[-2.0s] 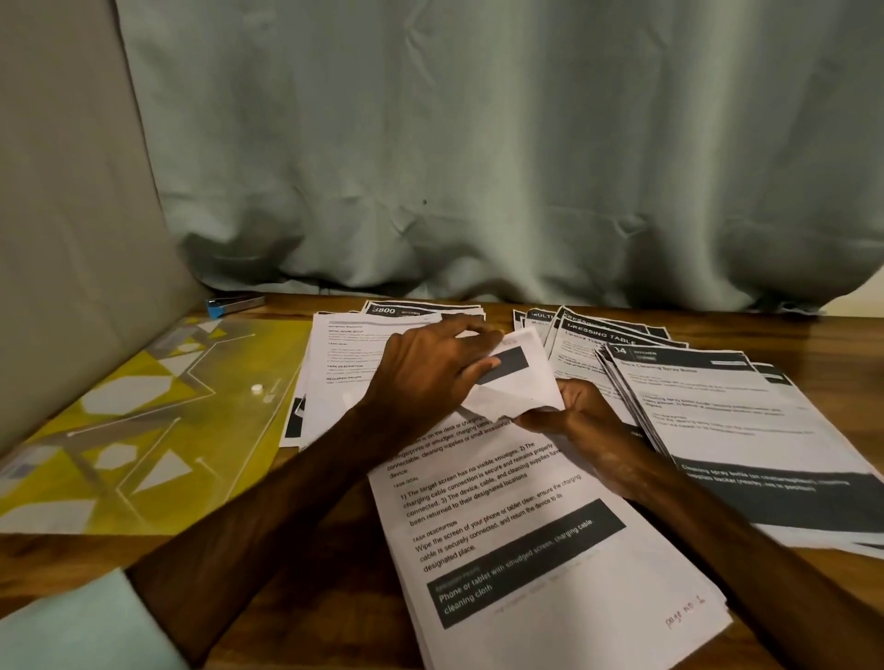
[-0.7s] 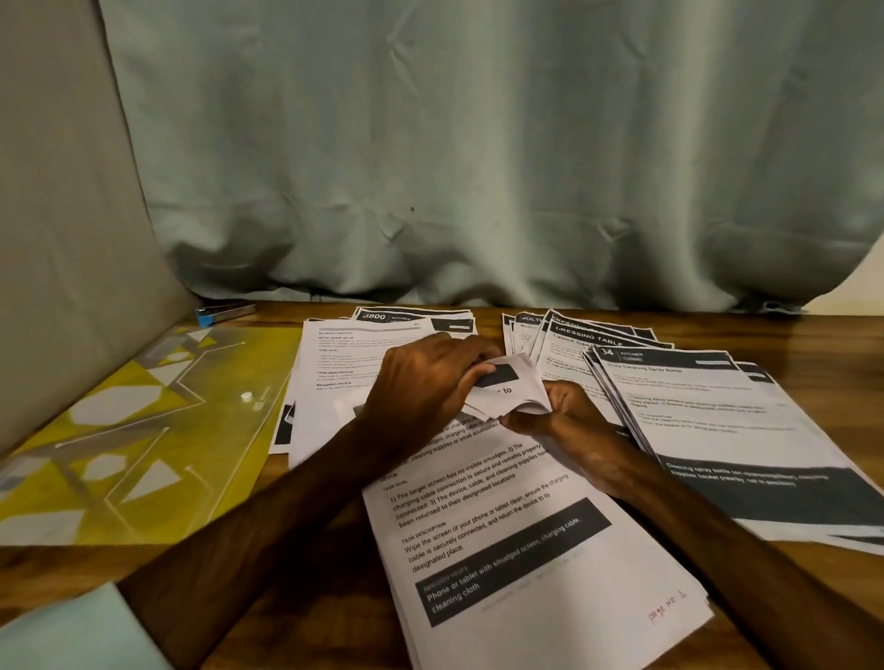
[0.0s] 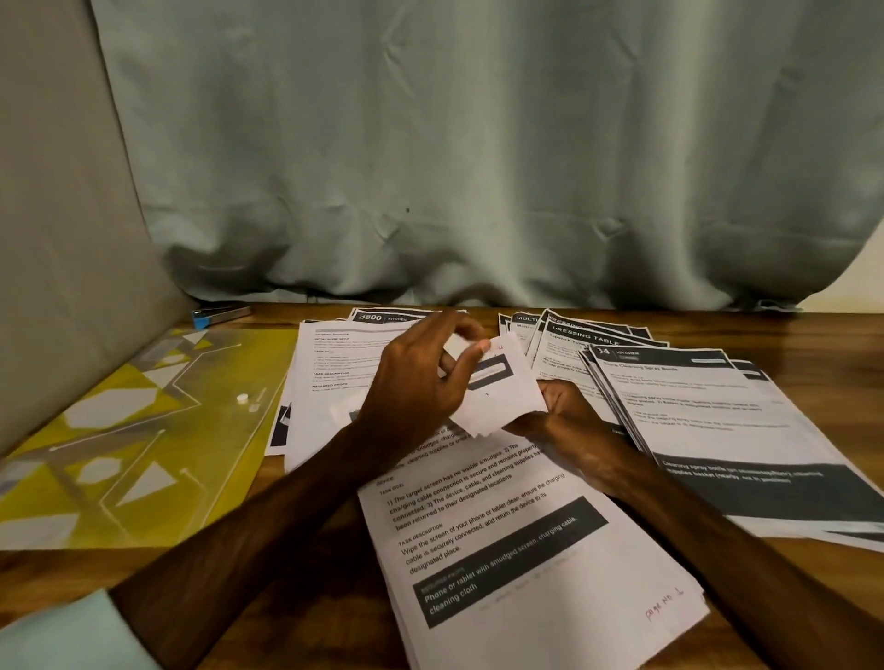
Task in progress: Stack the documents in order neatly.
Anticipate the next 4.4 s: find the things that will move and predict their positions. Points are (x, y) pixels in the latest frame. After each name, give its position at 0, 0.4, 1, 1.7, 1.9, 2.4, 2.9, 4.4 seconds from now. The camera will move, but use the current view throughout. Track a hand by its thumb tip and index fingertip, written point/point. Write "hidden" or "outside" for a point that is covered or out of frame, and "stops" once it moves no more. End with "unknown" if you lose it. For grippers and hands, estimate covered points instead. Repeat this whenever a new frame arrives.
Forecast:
paper stack headed 2652: (517, 514) (518, 516) (517, 514) (518, 515) (517, 514) (516, 514) (514, 513) (557, 378)
left hand: (483, 340)/(475, 336) (479, 357)/(481, 340) (476, 341)/(478, 334) (482, 369)/(481, 361) (497, 377)/(489, 370) (484, 354)/(464, 311) (479, 329)/(477, 351) (469, 232)/(421, 172)
right hand: (490, 409)/(480, 380) (490, 413)/(486, 388) (488, 409)/(479, 380) (489, 409)/(480, 389) (498, 409)/(484, 382) (496, 409)/(490, 386) (500, 408)/(491, 385) (629, 345)/(640, 314)

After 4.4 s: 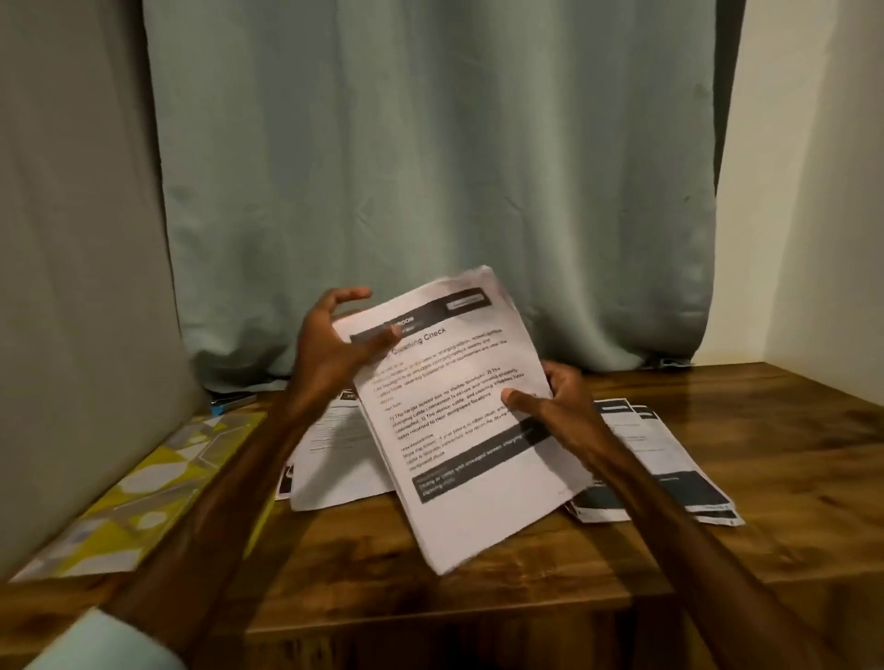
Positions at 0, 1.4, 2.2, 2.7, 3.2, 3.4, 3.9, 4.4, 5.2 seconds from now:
paper stack headed 2652: (463, 414) (455, 453) (447, 454) (320, 490) (201, 471) (197, 495) (205, 499) (173, 500) (173, 500)
text sheet with thin gray header: (343, 453) (343, 453) (343, 453) (343, 453) (343, 453) (343, 453) (343, 453) (358, 444) (364, 442)
left hand: (401, 334)/(375, 303) (374, 441)/(368, 433) (366, 447)/(363, 434) (241, 424)/(251, 419) (159, 484)/(156, 472) (156, 498)/(139, 490) (213, 481)/(186, 458) (344, 435)/(315, 419) (343, 419)/(327, 416)
right hand: (504, 391)/(511, 373) (525, 449)/(547, 429) (517, 456)/(527, 438) (415, 497)/(409, 476) (301, 477)/(305, 474) (329, 481)/(329, 482) (390, 452)/(387, 452) (388, 443)/(424, 431) (387, 442)/(420, 418)

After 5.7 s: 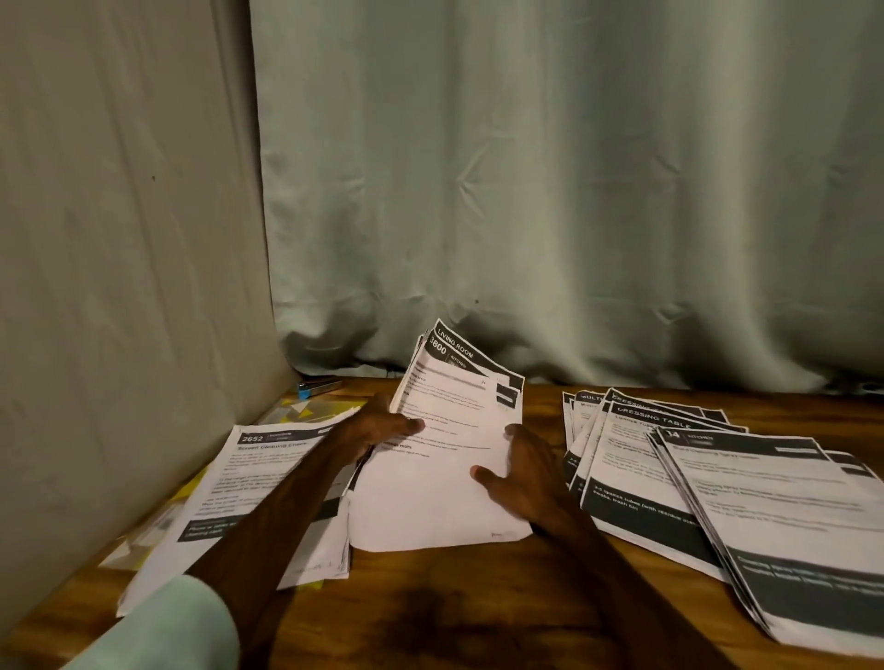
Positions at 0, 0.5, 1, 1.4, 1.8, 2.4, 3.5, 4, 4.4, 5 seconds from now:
text sheet with thin gray header: (442, 456) (439, 395) (496, 426) (500, 439) (530, 476) (533, 525) (539, 509) (536, 476) (534, 482) (468, 455)
3800 Kitchen sheet: (470, 363) (473, 253) (477, 271) (474, 273) (489, 314) (505, 389) (594, 622) (594, 610) (599, 604) (576, 490)
Living Room sheet: (472, 347) (485, 228) (521, 250) (528, 266) (530, 315) hidden hidden hidden hidden hidden
left hand: (429, 428)/(416, 409) (413, 364)/(404, 353) (434, 374)/(427, 352) (467, 375)/(450, 353) (471, 396)/(470, 387) (460, 445)/(447, 431) (448, 434)/(450, 433) (451, 425)/(446, 407) (467, 456)/(471, 443) (421, 406)/(430, 412)
right hand: (470, 467)/(507, 426) (501, 383)/(511, 376) (542, 388)/(568, 371) (541, 387)/(560, 370) (581, 386)/(572, 386) (594, 440)/(601, 431) (609, 442)/(618, 442) (625, 419)/(623, 423) (626, 425)/(622, 430) (604, 447)/(602, 436)

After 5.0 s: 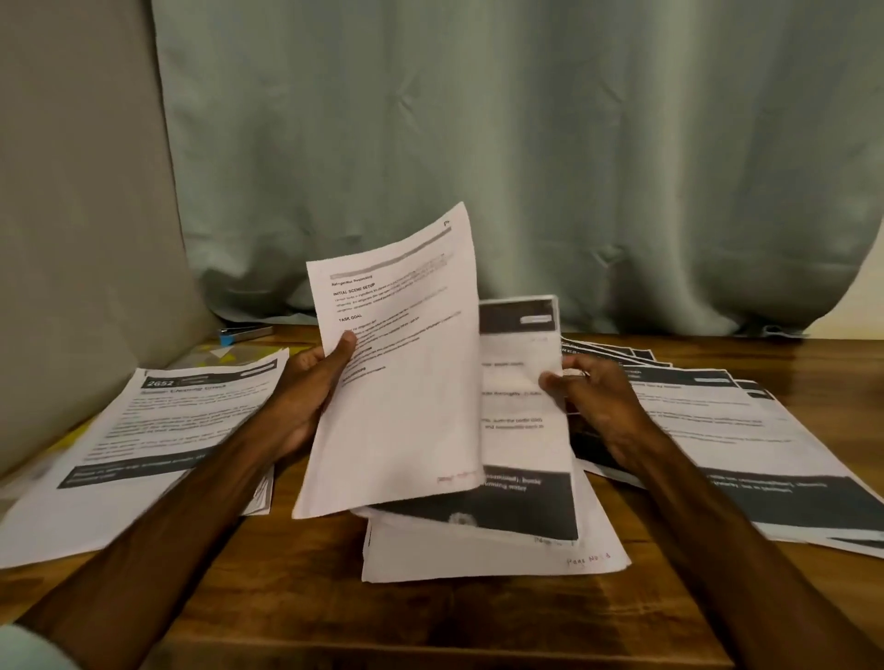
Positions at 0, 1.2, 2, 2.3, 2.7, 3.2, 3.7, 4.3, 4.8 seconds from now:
text sheet with thin gray header: (401, 373) (376, 398) (346, 387) (433, 255) (455, 253) (387, 264) (386, 268) (427, 253) (443, 266)
3800 Kitchen sheet: (514, 421) (524, 376) (472, 419) (451, 413) (437, 414) (388, 391) (390, 394) (407, 405) (411, 425)
mostly blank white sheet: (483, 550) (483, 550) (483, 550) (483, 550) (483, 550) (483, 550) (503, 495) (556, 395) (571, 365)
left hand: (354, 336)/(365, 345) (346, 337)/(351, 344) (378, 311)/(379, 323) (405, 363)/(392, 337) (386, 352)/(387, 340) (343, 351)/(345, 343) (346, 349)/(345, 342) (364, 350)/(362, 340) (372, 361)/(368, 349)
right hand: (542, 374)/(541, 365) (576, 350)/(580, 342) (522, 353)/(519, 347) (511, 363)/(530, 338) (512, 360)/(509, 349) (546, 392)/(557, 399) (517, 426)/(554, 421) (580, 351)/(589, 351) (602, 335)/(610, 335)

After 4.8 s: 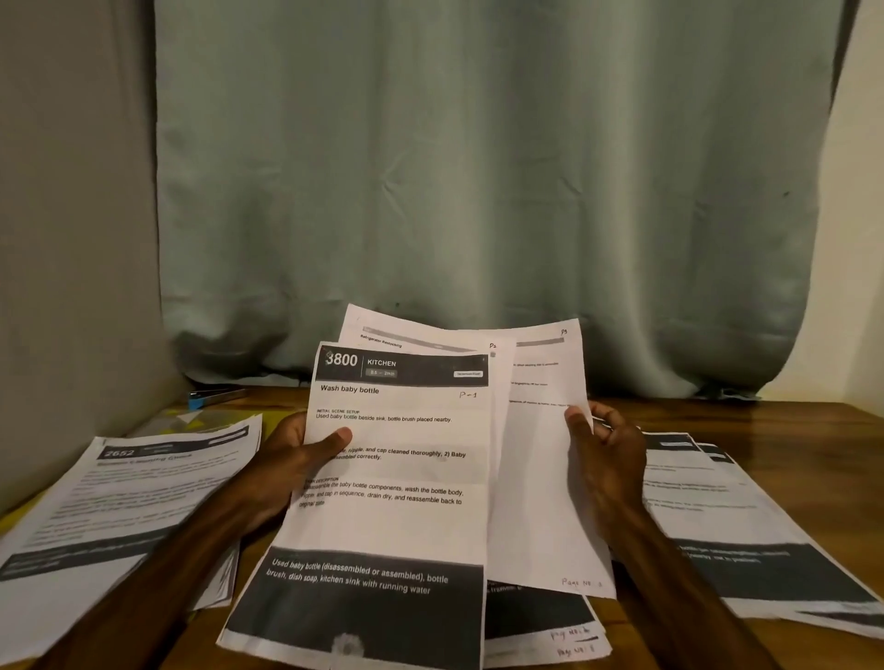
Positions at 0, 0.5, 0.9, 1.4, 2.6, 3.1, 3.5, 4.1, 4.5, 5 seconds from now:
text sheet with thin gray header: (421, 336) (420, 331) (411, 334) (365, 317) (419, 336) (410, 323) (420, 336) (351, 315) (354, 316) (364, 312)
3800 Kitchen sheet: (387, 497) (391, 494) (387, 476) (357, 452) (382, 496) (380, 485) (384, 489) (345, 447) (349, 446) (352, 454)
mostly blank white sheet: (541, 463) (522, 488) (506, 503) (466, 490) (490, 534) (496, 521) (497, 527) (452, 487) (457, 490) (458, 492)
Living Room sheet: (539, 615) (539, 615) (539, 615) (481, 598) (549, 399) (517, 480) (516, 556) (472, 500) (476, 507) (481, 526)
Dressing Table sheet with round icons: hidden hidden hidden hidden (557, 608) (557, 608) (557, 608) (484, 582) (492, 565) (511, 495)
left hand: (349, 430)/(345, 417) (352, 427)/(353, 414) (345, 415)/(343, 413) (320, 408)/(322, 403) (350, 426)/(351, 418) (340, 415)/(341, 407) (344, 418)/(348, 415) (307, 408)/(311, 399) (311, 410)/(315, 402) (316, 408)/(320, 402)
right hand: (573, 404)/(580, 403) (509, 414)/(519, 406) (502, 412)/(492, 410) (489, 498)/(529, 485) (574, 409)/(581, 405) (501, 433)/(498, 417) (501, 423)/(480, 443) (485, 498)/(526, 488) (505, 486)/(526, 484) (535, 431)/(531, 437)

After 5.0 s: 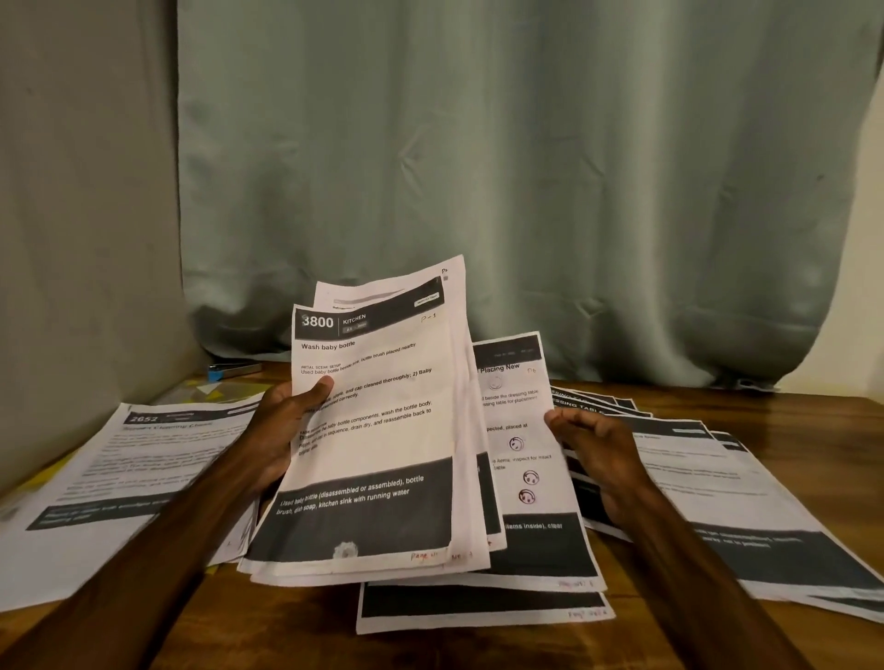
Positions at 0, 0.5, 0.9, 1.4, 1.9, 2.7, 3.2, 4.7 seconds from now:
text sheet with thin gray header: (380, 289) (391, 288) (410, 302) (420, 307) (380, 290) (388, 293) (391, 288) (502, 154)
3800 Kitchen sheet: (366, 428) (368, 435) (382, 453) (393, 448) (360, 419) (366, 424) (368, 427) (466, 339)
mostly blank white sheet: (471, 463) (476, 468) (488, 491) (505, 494) (459, 469) (468, 483) (469, 492) hidden
Living Room sheet: (492, 497) (495, 509) (508, 531) (528, 535) (484, 504) (493, 519) (494, 534) hidden
Dressing Table sheet with round icons: (522, 470) (529, 447) (539, 416) (534, 507) (502, 535) hidden hidden hidden
Dressing Table storage sheet: (483, 605) (483, 605) (483, 605) (483, 605) (520, 562) (532, 535) (527, 417) hidden
left hand: (332, 382)/(335, 377) (335, 383)/(338, 379) (345, 388)/(350, 384) (349, 391)/(354, 393) (327, 379)/(332, 377) (332, 383)/(337, 380) (335, 381)/(339, 379) (391, 282)/(391, 277)
right hand: (547, 412)/(543, 418) (541, 411)/(540, 409) (574, 389)/(575, 380) (509, 402)/(500, 391) (497, 476)/(532, 461) (505, 455)/(516, 450) (566, 386)/(558, 385) (542, 346)/(557, 317)

